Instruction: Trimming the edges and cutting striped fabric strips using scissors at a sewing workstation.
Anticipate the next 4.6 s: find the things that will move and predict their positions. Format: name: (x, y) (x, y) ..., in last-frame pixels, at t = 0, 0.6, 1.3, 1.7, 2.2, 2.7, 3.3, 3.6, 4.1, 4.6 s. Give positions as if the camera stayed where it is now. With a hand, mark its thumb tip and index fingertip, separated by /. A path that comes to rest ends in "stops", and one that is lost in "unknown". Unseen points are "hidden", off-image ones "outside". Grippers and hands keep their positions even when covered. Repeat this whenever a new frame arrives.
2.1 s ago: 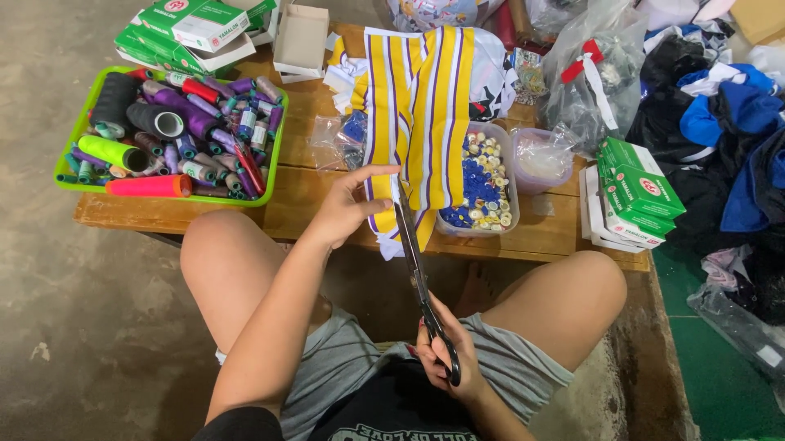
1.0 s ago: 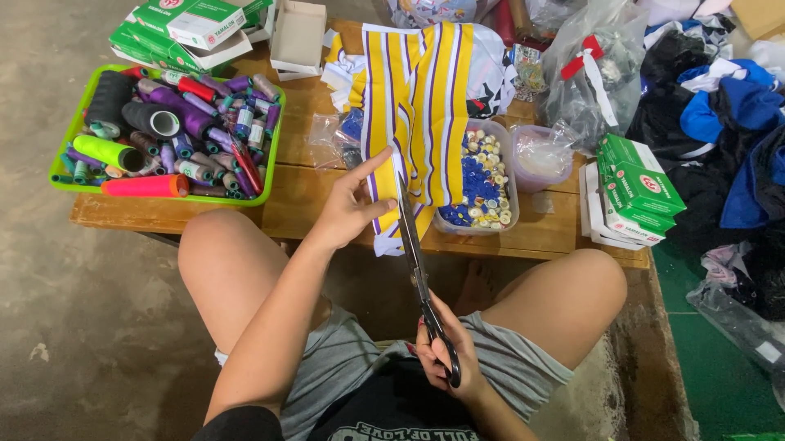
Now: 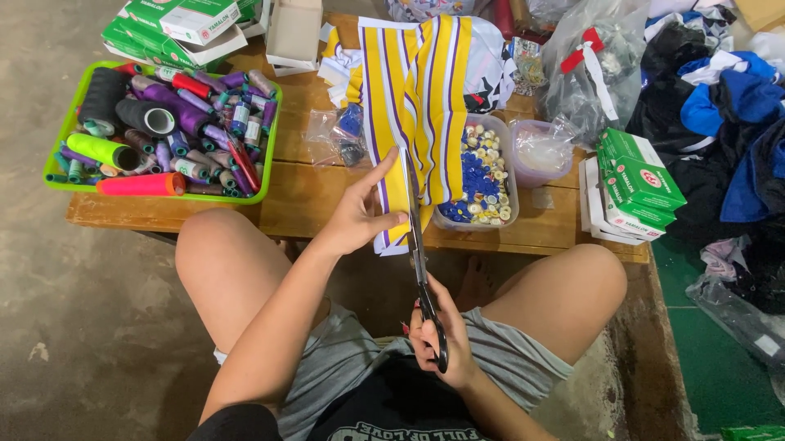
left hand: (406, 215)/(401, 155) (406, 219)/(402, 156) (407, 221)/(404, 158) (393, 187)/(399, 161) (398, 206)/(399, 157) (407, 218)/(402, 155) (408, 220)/(402, 155) (407, 222)/(402, 155) stops

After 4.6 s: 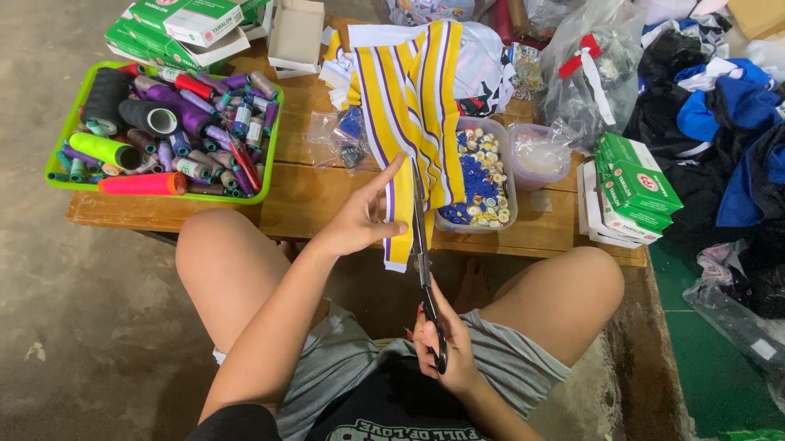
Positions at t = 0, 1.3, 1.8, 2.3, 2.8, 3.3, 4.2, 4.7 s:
black-handled tailor's scissors: (424, 269) (426, 274) (419, 283) (422, 279) (414, 271) (411, 272) (417, 263) (458, 269)
left hand: (407, 228)/(403, 157) (394, 172)/(406, 185) (388, 174)/(396, 176) (384, 177)/(400, 166) (378, 183)/(395, 165) (375, 180)/(391, 164) (397, 197)/(388, 135) (439, 181)/(422, 115)
right hand: (423, 327)/(429, 274) (426, 328)/(432, 280) (423, 339)/(422, 288) (435, 334)/(427, 286) (428, 325)/(419, 281) (424, 322)/(416, 278) (428, 326)/(420, 270) (487, 339)/(461, 277)

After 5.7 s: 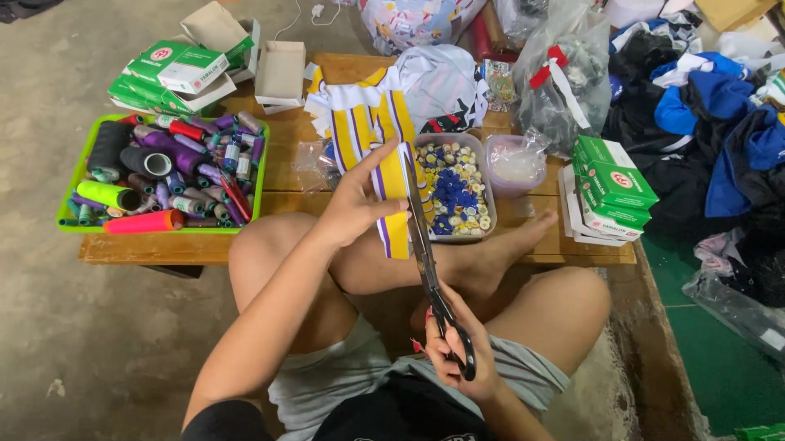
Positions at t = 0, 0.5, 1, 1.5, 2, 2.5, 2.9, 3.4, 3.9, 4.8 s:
black-handled tailor's scissors: (428, 268) (408, 281) (417, 286) (420, 292) stops
left hand: (408, 203)/(400, 142) (390, 220)/(381, 170) (392, 219)/(380, 167) (393, 226)/(385, 163) (397, 228)/(389, 166) (400, 240)/(388, 167) (402, 244)/(387, 168) (398, 246)/(384, 169) (398, 247)/(386, 168) (391, 216)/(387, 175)
right hand: (447, 328)/(431, 278) (422, 344)/(412, 291) (433, 350)/(419, 292) (435, 359)/(423, 298) (435, 362)/(421, 299) (434, 363)/(420, 299) (431, 372)/(422, 303) (425, 373)/(420, 305) (421, 368)/(420, 305) (428, 365)/(419, 301)

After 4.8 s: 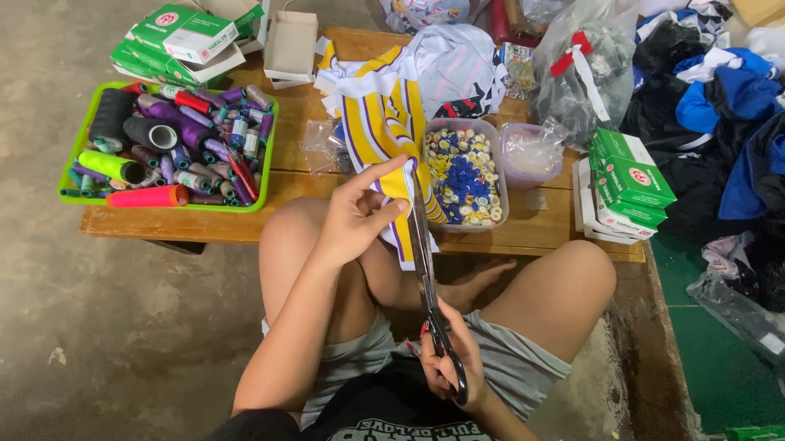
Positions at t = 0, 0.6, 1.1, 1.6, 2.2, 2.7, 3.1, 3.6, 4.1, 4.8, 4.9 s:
black-handled tailor's scissors: (428, 288) (422, 287) (421, 289) (419, 309) (421, 296) stops
yellow, white and purple striped fabric: (390, 153) (388, 152) (390, 153) (387, 190) (384, 190) (381, 191) stops
left hand: (407, 204)/(405, 161) (407, 229)/(401, 156) (409, 232)/(402, 157) (406, 260)/(397, 174) (407, 243)/(402, 163) (401, 229)/(396, 173) (406, 240)/(395, 169) (408, 245)/(391, 169) (406, 248)/(390, 171) stops
right hand: (438, 357)/(429, 292) (420, 351)/(421, 290) (426, 364)/(423, 297) (425, 396)/(424, 319) (429, 372)/(426, 305) (428, 370)/(420, 305) (425, 367)/(420, 303) stops

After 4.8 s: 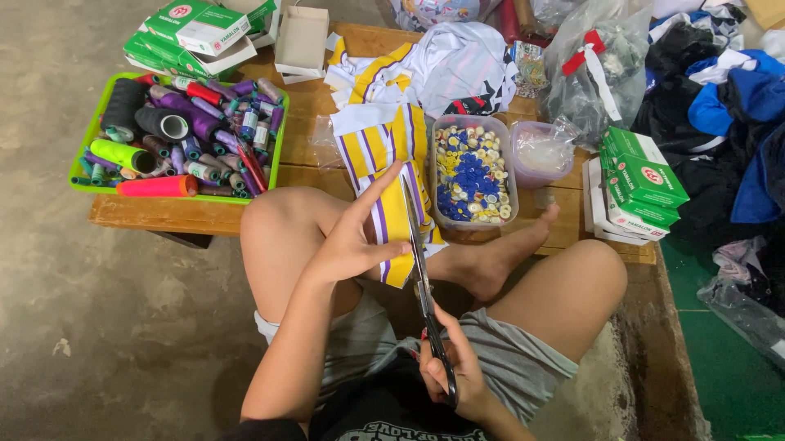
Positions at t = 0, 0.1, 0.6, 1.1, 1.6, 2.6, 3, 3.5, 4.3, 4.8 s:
black-handled tailor's scissors: (424, 292) (424, 291) (425, 289) (428, 290) (432, 287) (427, 291) (425, 294) (424, 294) (426, 290) (494, 262)
left hand: (412, 242)/(401, 164) (411, 243)/(400, 166) (411, 245)/(402, 165) (404, 207)/(406, 167) (419, 232)/(409, 156) (415, 243)/(406, 162) (413, 244)/(406, 163) (413, 245)/(407, 164) (407, 229)/(405, 166) (410, 249)/(411, 215)
right hand: (429, 364)/(428, 301) (427, 365)/(429, 302) (429, 362)/(428, 302) (445, 369)/(434, 300) (444, 361)/(436, 294) (432, 369)/(435, 302) (429, 369)/(434, 304) (425, 368)/(431, 303) (435, 366)/(432, 298) (452, 320)/(488, 272)

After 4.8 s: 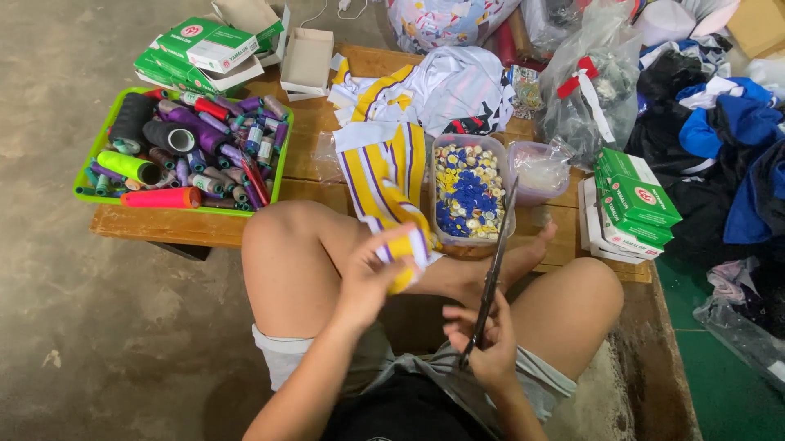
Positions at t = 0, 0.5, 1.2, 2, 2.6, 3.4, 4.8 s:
black-handled tailor's scissors: (492, 277) (464, 245) (647, 73) (478, 253) (427, 287) (418, 272) (419, 273)
yellow, white and purple striped fabric: (388, 194) (418, 257) (461, 128) (423, 179) (417, 178) stops
left hand: (410, 263)/(411, 229) (378, 281)/(393, 267) (424, 169)/(441, 133) (409, 191)/(415, 168) (400, 204)/(403, 166) (402, 220)/(392, 163) (404, 227)/(400, 168)
right hand: (450, 335)/(487, 287) (454, 293)/(476, 253) (556, 144)/(619, 93) (487, 302)/(481, 254) (442, 334)/(429, 289) (418, 318)/(419, 275) (414, 314)/(418, 280)

